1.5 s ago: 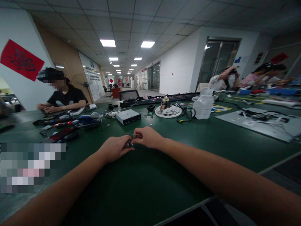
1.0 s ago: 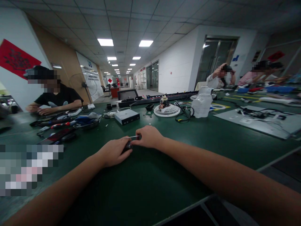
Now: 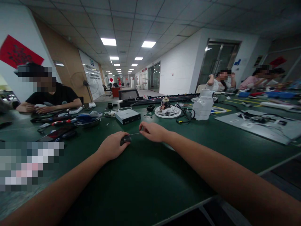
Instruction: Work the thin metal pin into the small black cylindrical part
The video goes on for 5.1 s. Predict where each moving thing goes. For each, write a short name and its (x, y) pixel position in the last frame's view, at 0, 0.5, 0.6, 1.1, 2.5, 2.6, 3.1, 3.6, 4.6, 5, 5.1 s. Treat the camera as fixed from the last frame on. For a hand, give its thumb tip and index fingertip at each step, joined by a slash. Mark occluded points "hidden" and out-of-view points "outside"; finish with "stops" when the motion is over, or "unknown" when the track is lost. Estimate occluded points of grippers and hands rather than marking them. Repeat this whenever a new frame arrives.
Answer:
thin metal pin tool with dark handle: (139, 132) (140, 131) (138, 137) (138, 137) (139, 125) (138, 127) (136, 131) (138, 137) (139, 139) (137, 136) (137, 134)
right hand: (140, 133)/(140, 131) (140, 133)/(142, 134) (140, 136)/(141, 137) (140, 137)/(140, 139) (135, 139)/(145, 133) (134, 140)/(145, 133) (134, 141)/(141, 139) (140, 138)/(139, 139) (138, 150)/(141, 144) (137, 140)/(134, 138) (136, 139)/(133, 137)

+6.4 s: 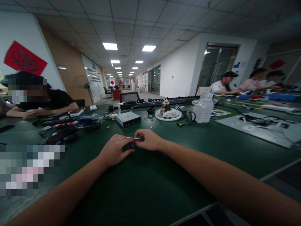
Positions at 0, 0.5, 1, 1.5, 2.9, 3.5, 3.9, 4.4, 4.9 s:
small black cylindrical part: (128, 146) (129, 146) (129, 146) (128, 147) (128, 142) (127, 144) (123, 140) (127, 143) (127, 143)
thin metal pin tool with dark handle: (136, 139) (137, 139) (137, 140) (136, 138) (135, 133) (138, 141) (140, 132) (139, 129) (139, 129)
small round metal cap: hidden hidden hidden hidden (132, 140) (137, 145) (137, 145) (132, 142) (132, 141)
left hand: (132, 151)/(135, 141) (132, 151)/(134, 142) (133, 151)/(134, 144) (131, 152)/(134, 143) (131, 146)/(131, 138) (130, 147)/(132, 140) (127, 142)/(125, 136) (131, 147)/(132, 139) (132, 148)/(133, 139)
right hand: (136, 144)/(135, 141) (135, 147)/(136, 141) (134, 148)/(135, 143) (134, 148)/(137, 144) (136, 135)/(136, 136) (140, 141)/(139, 142) (137, 143)/(142, 140) (134, 142)/(143, 138) (134, 142)/(144, 136)

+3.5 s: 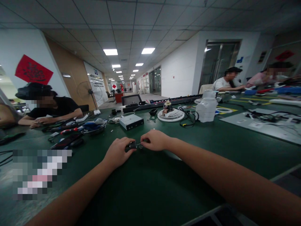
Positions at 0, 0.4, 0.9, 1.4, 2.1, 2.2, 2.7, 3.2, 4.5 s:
thin metal pin tool with dark handle: (142, 143) (144, 134) (142, 132) (142, 131) (140, 137) (140, 138) (140, 139) (140, 138) (140, 141)
left hand: (134, 149)/(136, 143) (130, 145)/(129, 139) (135, 149)/(135, 141) (136, 151)/(136, 141) (136, 153)/(138, 145) (136, 153)/(138, 145) (136, 154)/(139, 145) (136, 152)/(138, 144) (133, 147)/(133, 142)
right hand: (143, 143)/(143, 144) (140, 145)/(146, 142) (137, 145)/(146, 141) (138, 144)/(147, 138) (138, 148)/(147, 144) (138, 149)/(146, 144) (138, 149)/(146, 145) (139, 147)/(142, 145) (138, 151)/(139, 147)

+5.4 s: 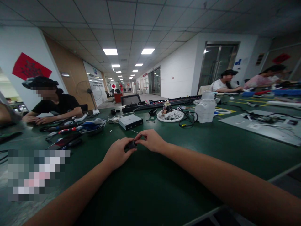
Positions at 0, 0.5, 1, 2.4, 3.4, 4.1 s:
thin metal pin tool with dark handle: (139, 134) (139, 136) (140, 138) (141, 143) (145, 135) (139, 140)
right hand: (136, 142)/(135, 141) (137, 147)/(137, 146) (137, 148)/(139, 145) (142, 143)/(141, 144) (143, 140)/(148, 142) (137, 145)/(136, 144)

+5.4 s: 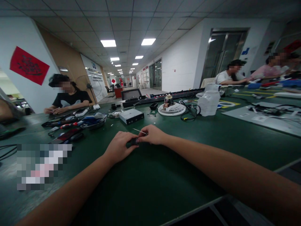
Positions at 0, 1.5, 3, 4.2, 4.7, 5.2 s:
small black cylindrical part: (132, 143) (128, 137) (131, 142) stops
small round metal cap: (137, 141) hidden hidden (135, 139) (137, 138) (144, 141)
left hand: (136, 146)/(139, 139) (132, 140)/(131, 133) (136, 146)/(139, 138) (135, 143)/(135, 137) stops
right hand: (137, 142)/(139, 140) (140, 149)/(143, 143) (138, 140)/(139, 138) (145, 135)/(140, 136) stops

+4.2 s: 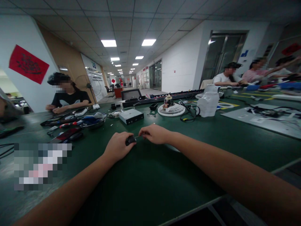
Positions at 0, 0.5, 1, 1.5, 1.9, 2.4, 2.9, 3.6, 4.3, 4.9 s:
thin metal pin tool with dark handle: (139, 136) (141, 136) (140, 137) (142, 134) (141, 132) (140, 131) (139, 137) (139, 140) (141, 130) (140, 138)
small round metal cap: (135, 139) (136, 138) (143, 141) (139, 139) (135, 138) (136, 139) hidden hidden (134, 137) (135, 140)
right hand: (145, 135)/(140, 136) (145, 136)/(140, 137) (144, 137)/(141, 137) (141, 142)/(142, 139) (138, 138)/(136, 136) (137, 140)/(138, 136) (138, 139)/(137, 136) (138, 140)/(136, 139) (142, 133)/(141, 133) (142, 138)/(140, 138)

